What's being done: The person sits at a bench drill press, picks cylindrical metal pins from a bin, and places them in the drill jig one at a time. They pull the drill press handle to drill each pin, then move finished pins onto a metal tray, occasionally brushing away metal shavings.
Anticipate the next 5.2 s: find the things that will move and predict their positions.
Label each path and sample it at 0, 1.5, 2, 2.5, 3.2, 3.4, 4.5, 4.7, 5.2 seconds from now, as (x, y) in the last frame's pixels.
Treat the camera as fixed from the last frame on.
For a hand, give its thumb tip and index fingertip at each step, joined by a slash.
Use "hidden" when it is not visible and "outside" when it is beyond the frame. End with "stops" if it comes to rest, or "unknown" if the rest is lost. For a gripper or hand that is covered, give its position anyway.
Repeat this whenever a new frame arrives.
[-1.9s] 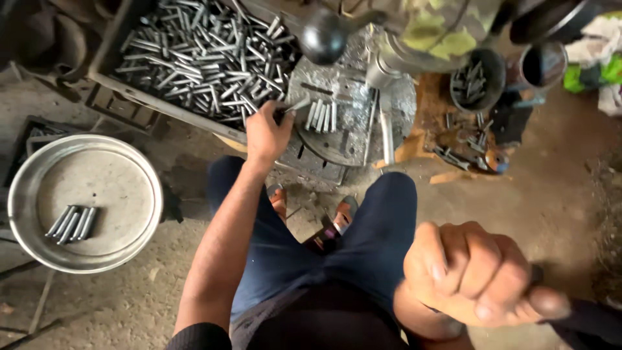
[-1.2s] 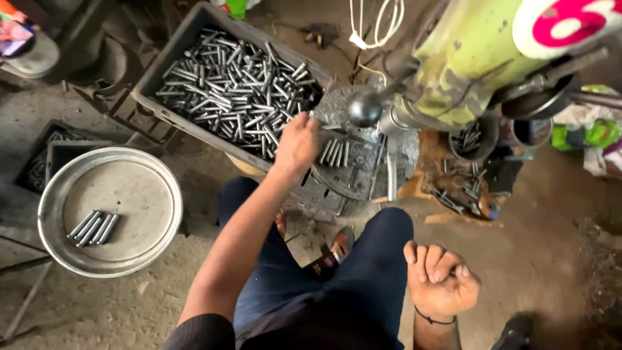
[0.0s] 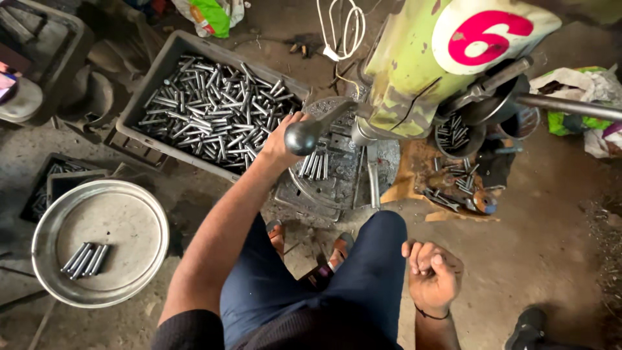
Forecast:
cylindrical steel pin: hidden hidden hidden (309, 114) (293, 121) (287, 123) (278, 113) (276, 111) (285, 119)
left hand: (309, 140)/(314, 126) (332, 129)/(336, 121) (316, 116)/(326, 99) (293, 118)/(295, 108) (285, 136)/(294, 126) (272, 128)/(281, 115) (292, 130)/(300, 125) (268, 117)/(276, 109) (282, 130)/(282, 126)
right hand: (439, 259)/(427, 271) (449, 259)/(436, 271) (445, 256)/(433, 269) (438, 251)/(429, 264) (440, 242)/(431, 256) (440, 244)/(431, 258) (440, 241)/(429, 255) (454, 241)/(441, 253) (459, 240)/(446, 254)

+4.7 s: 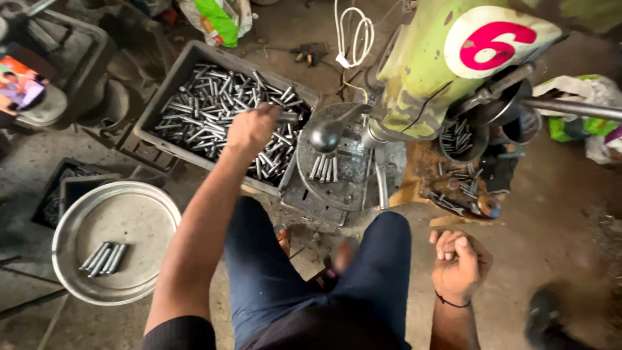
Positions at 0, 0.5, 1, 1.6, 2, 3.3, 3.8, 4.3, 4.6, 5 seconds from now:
drill press feed handle: (507, 102) (507, 102) (507, 102) (507, 102) hidden hidden hidden hidden (488, 138) (492, 101)
left hand: (278, 122)/(286, 115) (292, 134)/(291, 131) (307, 139)/(309, 134) (330, 127)/(330, 119) (317, 145)/(322, 127) (361, 162)/(349, 133) (360, 158)/(350, 125) (355, 166)/(346, 139) (355, 169)/(342, 137) (348, 176)/(335, 144)
right hand: (462, 241)/(449, 252) (466, 240)/(454, 253) (452, 241)/(443, 255) (459, 222)/(460, 225) (485, 135)/(492, 126) unknown

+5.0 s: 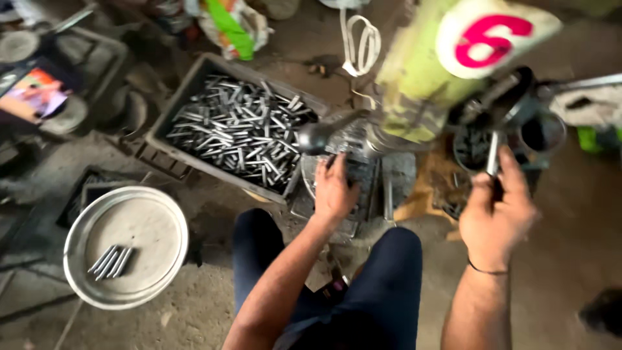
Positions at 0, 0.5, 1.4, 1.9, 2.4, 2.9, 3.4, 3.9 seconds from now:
left hand: (356, 185)/(342, 152) (354, 185)/(341, 153) (334, 199)/(328, 177) (322, 195)/(332, 185) (311, 195)/(314, 181) (321, 196)/(318, 178) (314, 197)/(310, 180) (339, 187)/(332, 168)

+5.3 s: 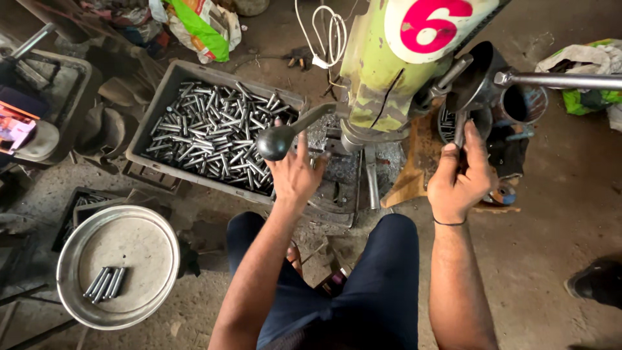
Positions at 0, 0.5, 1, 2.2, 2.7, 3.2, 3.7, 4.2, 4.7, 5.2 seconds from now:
flat-headed steel bar tool: (372, 179) (372, 179) (372, 179) (372, 179) (394, 172) (450, 190) (423, 176) (423, 171) (458, 178) (471, 189)
thin steel rod: (358, 180) (358, 180) (358, 180) (358, 180) (375, 172) (373, 164) (365, 156) (363, 153) (359, 153) (355, 153)
left hand: (329, 160)/(305, 127) (326, 164)/(312, 136) (340, 178)/(324, 141) (347, 212)/(352, 188) (375, 226)/(391, 217) (405, 199)/(413, 190) (403, 170)/(404, 162) (402, 168)/(402, 162) (402, 168)/(401, 162) (398, 168)/(395, 163)
right hand: (453, 146)/(469, 125) (452, 144)/(468, 123) (448, 142)/(464, 123) (475, 215)/(464, 199) (402, 206)/(399, 193) (423, 214)/(426, 211) (408, 199)/(414, 201) (418, 192)/(427, 185) (425, 188)/(431, 181) (423, 189)/(426, 186)

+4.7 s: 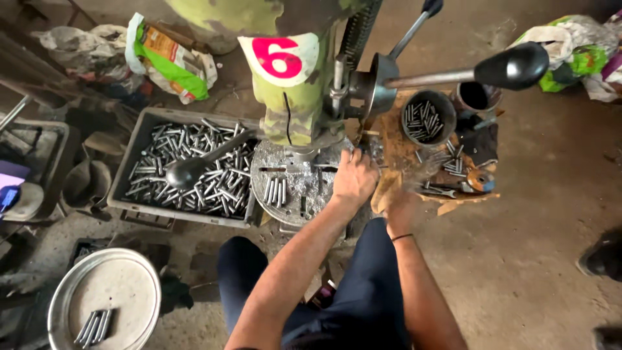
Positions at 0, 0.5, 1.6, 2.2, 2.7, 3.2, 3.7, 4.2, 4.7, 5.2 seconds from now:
flat-headed steel bar tool: (423, 175) (438, 183) (404, 181) (332, 182) (335, 191) stops
thin steel rod: (325, 165) (322, 167) (340, 168) (324, 182) (326, 193) stops
cylindrical steel pin: hidden hidden hidden hidden (261, 178) (287, 165) hidden hidden hidden hidden
left hand: (369, 173)/(368, 167) (365, 174)/(364, 170) (388, 178)/(387, 174) (324, 235)/(326, 220) (261, 184)/(256, 185) (277, 170)/(281, 165) (304, 184)/(288, 146) (298, 151)/(302, 131) (274, 158)/(274, 150) (274, 165)/(273, 165)
right hand: (397, 189)/(403, 181) (397, 190)/(399, 186) (402, 189)/(380, 197) (341, 206)/(344, 188) (370, 204)/(368, 198) (366, 208)/(367, 201) (364, 198)/(365, 192) (390, 178)/(393, 168) (367, 194)/(367, 187) (373, 198)/(374, 191)

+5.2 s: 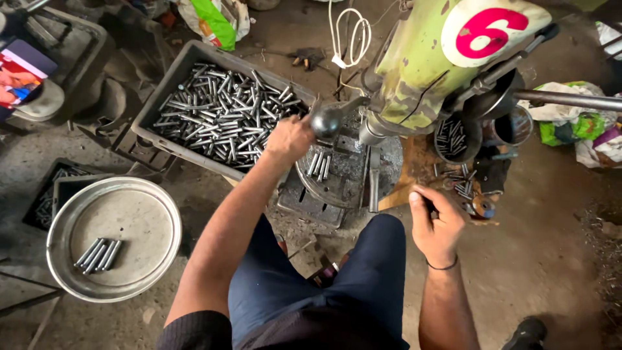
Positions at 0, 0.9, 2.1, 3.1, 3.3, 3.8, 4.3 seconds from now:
cylindrical steel pin: hidden hidden (292, 139) (119, 233) (144, 224) hidden hidden
bunch of steel pins: (98, 255) (98, 255) (98, 255) (130, 235) (153, 226) (149, 232) (149, 232)
left hand: (309, 139)/(307, 139) (342, 166)/(332, 136) (282, 144)/(290, 132) (140, 240)/(113, 237) (164, 230)/(138, 228) (196, 190)/(176, 178) (329, 168)/(320, 145)
right hand: (418, 196)/(420, 190) (464, 144)/(513, 117) (472, 163)/(483, 149) (461, 183)/(462, 184) (461, 181)/(462, 182) (465, 176)/(465, 178) (472, 159)/(484, 137)

